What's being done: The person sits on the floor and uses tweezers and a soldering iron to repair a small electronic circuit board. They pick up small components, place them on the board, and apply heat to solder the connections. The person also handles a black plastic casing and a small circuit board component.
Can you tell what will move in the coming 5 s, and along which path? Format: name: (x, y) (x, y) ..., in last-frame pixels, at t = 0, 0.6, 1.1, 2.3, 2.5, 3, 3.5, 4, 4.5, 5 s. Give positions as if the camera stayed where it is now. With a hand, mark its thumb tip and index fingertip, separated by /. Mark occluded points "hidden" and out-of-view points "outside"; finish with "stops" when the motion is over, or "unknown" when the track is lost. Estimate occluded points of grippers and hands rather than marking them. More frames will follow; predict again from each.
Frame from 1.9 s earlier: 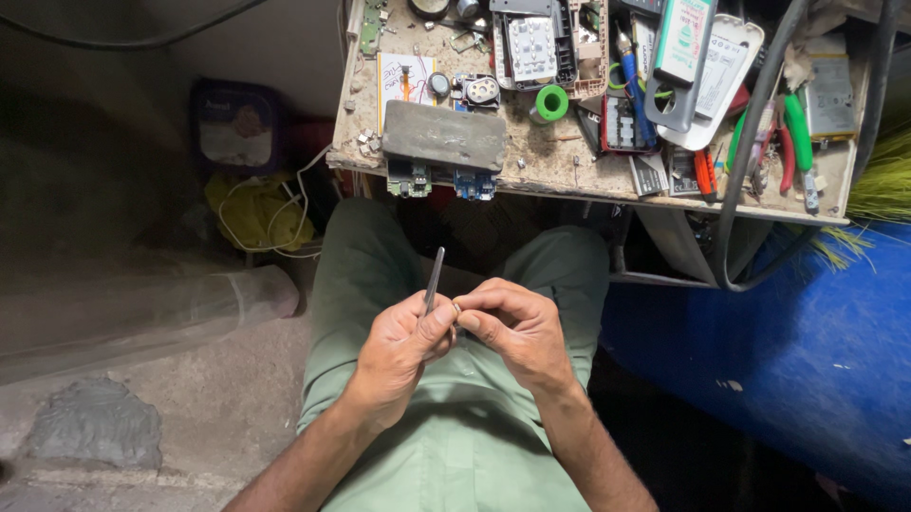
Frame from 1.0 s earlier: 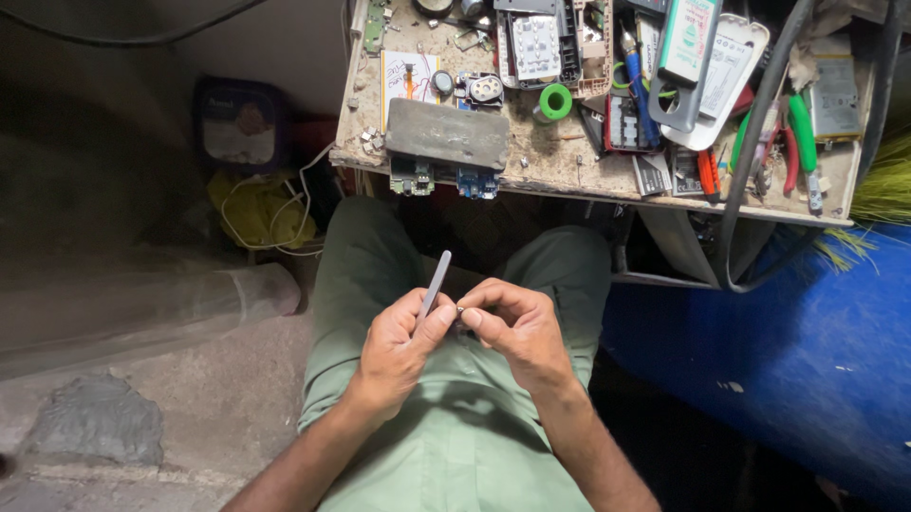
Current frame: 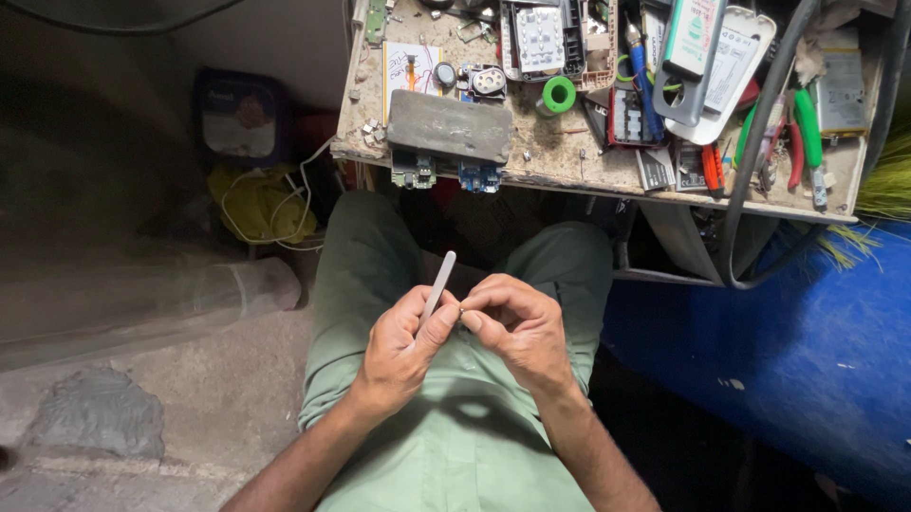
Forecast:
metal tweezers: (437, 290) (436, 305) (441, 319) (408, 308) (408, 304) (409, 308) (406, 307) (407, 311) (416, 312) (388, 269)
tiny metal connector: (461, 309) (463, 311) (457, 313) (452, 320) (453, 321) (452, 320) (452, 320) (453, 321) (453, 306) (461, 284)
left hand: (450, 312)/(455, 318) (455, 318)/(449, 315) (460, 323)/(441, 315) (441, 324)/(450, 313) (442, 324)/(449, 317) (440, 325)/(447, 315) (439, 324)/(445, 315) (440, 326)/(444, 314) (443, 316)/(442, 301) (405, 278)/(421, 280)
right hand: (467, 320)/(466, 309) (469, 315)/(465, 310) (466, 316)/(462, 310) (465, 320)/(459, 325) (464, 322)/(459, 325) (461, 326)/(459, 328) (457, 331)/(457, 326) (458, 331)/(458, 325) (459, 316)/(462, 310) (466, 290)/(473, 284)

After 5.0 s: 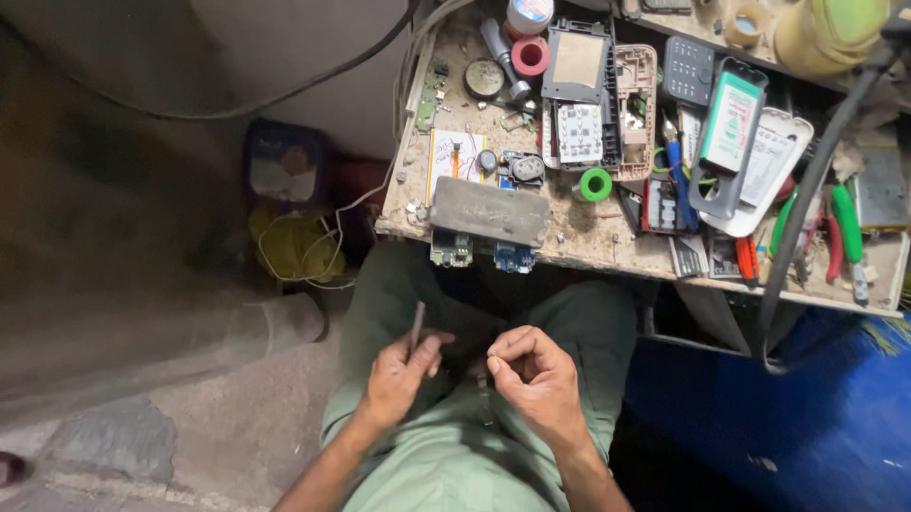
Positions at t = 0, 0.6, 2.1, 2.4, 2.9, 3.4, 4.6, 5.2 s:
metal tweezers: (416, 330) (393, 326) (395, 330) (395, 326) (391, 327) (394, 327) (393, 322) (389, 322)
left hand: (432, 341)/(447, 342) (401, 318)/(430, 330) (390, 310)/(428, 324) stops
right hand: (494, 363)/(501, 357) (491, 339)/(495, 338) (505, 324)/(502, 313) (507, 321)/(502, 312) (503, 299)/(502, 294) (501, 278)/(500, 271) (563, 298)/(561, 283) (562, 236)/(565, 221)

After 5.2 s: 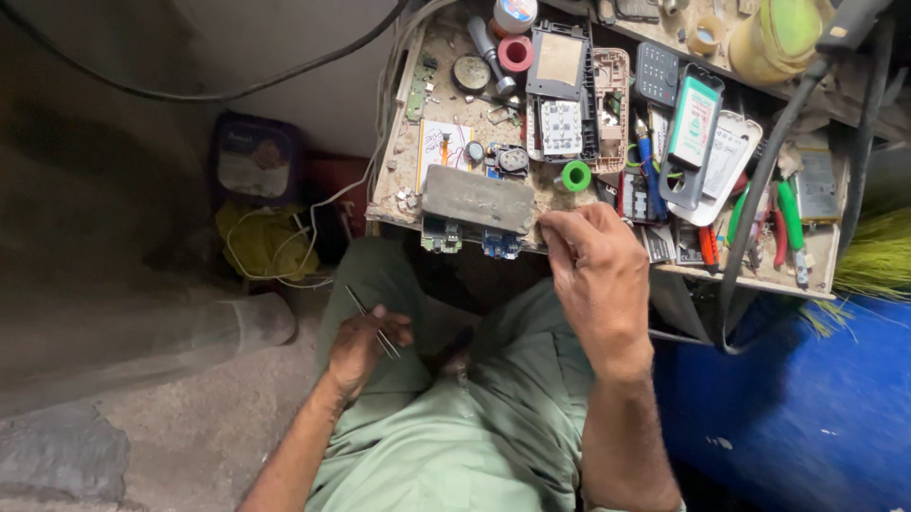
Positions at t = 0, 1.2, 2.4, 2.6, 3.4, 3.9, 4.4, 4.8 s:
metal tweezers: (372, 320) (415, 330) (382, 339) stops
tiny metal connector: (539, 220) (461, 318) (460, 248) (456, 247) (455, 248) (454, 248) (455, 246) (462, 253)
left hand: (379, 312)/(404, 322) (448, 332)/(454, 323) (379, 344)/(384, 322) (379, 345)/(384, 322) (380, 343)/(386, 321) (379, 343)/(387, 322) (381, 343)/(388, 320) (379, 336)/(380, 321)
right hand: (546, 230)/(548, 216) (463, 335)/(463, 319) (461, 257)/(454, 244) (459, 256)/(452, 243) (453, 259)/(450, 243) (453, 257)/(451, 245) (453, 258)/(453, 244) (518, 287)/(540, 272)

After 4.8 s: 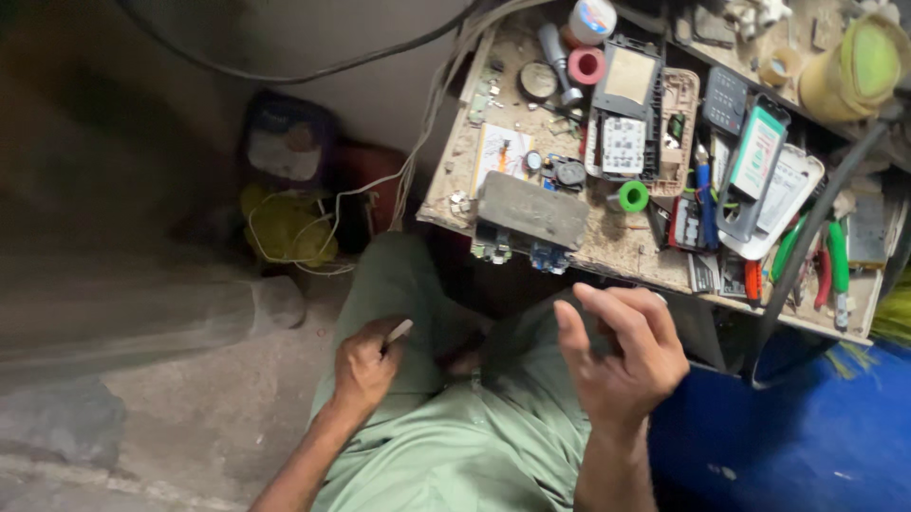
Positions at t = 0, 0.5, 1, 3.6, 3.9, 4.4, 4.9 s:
metal tweezers: (396, 334) (399, 340) (442, 341) hidden (328, 364) (342, 365) (339, 370)
left hand: (399, 334)/(401, 319) (441, 308)/(439, 288) (472, 299)/(472, 278) (371, 312)/(378, 323) (361, 325)/(374, 337) (353, 343)/(382, 356) (347, 350)/(376, 362)
right hand: (560, 303)/(586, 290) (560, 361)/(566, 358) (556, 363)/(564, 360) outside outside outside outside

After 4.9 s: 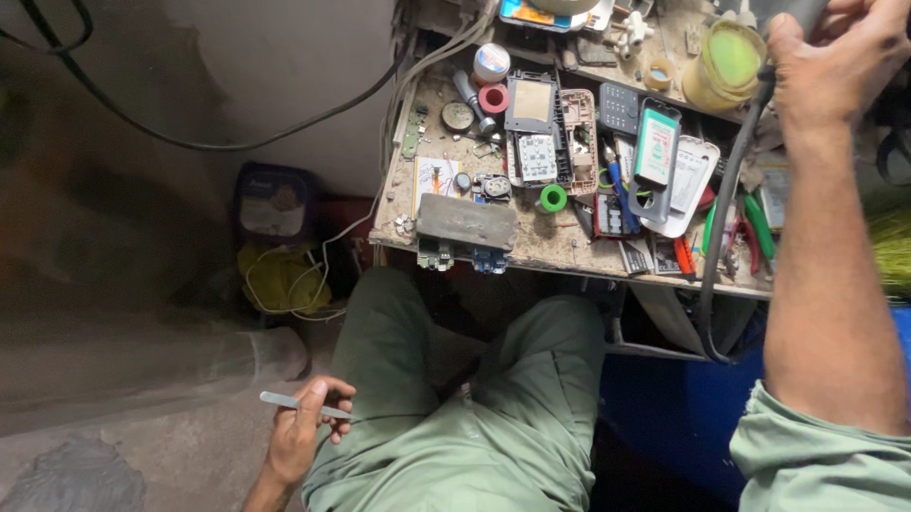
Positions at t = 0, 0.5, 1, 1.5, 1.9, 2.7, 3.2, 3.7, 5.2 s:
metal tweezers: (309, 407) (303, 379) (325, 241) (367, 234) (371, 239) (378, 234) stops
gray hot air gun with black hose: (800, 17) outside (562, 319) (439, 299) stops
left hand: (315, 386)/(346, 396) (323, 378)/(331, 363) (365, 259)/(361, 239) (397, 253)/(393, 240) (406, 260)/(402, 245) (413, 258)/(410, 244) stops
right hand: (789, 42)/(831, 13) outside (510, 307)/(522, 328) (412, 300)/(423, 299) (409, 298)/(420, 292) stops

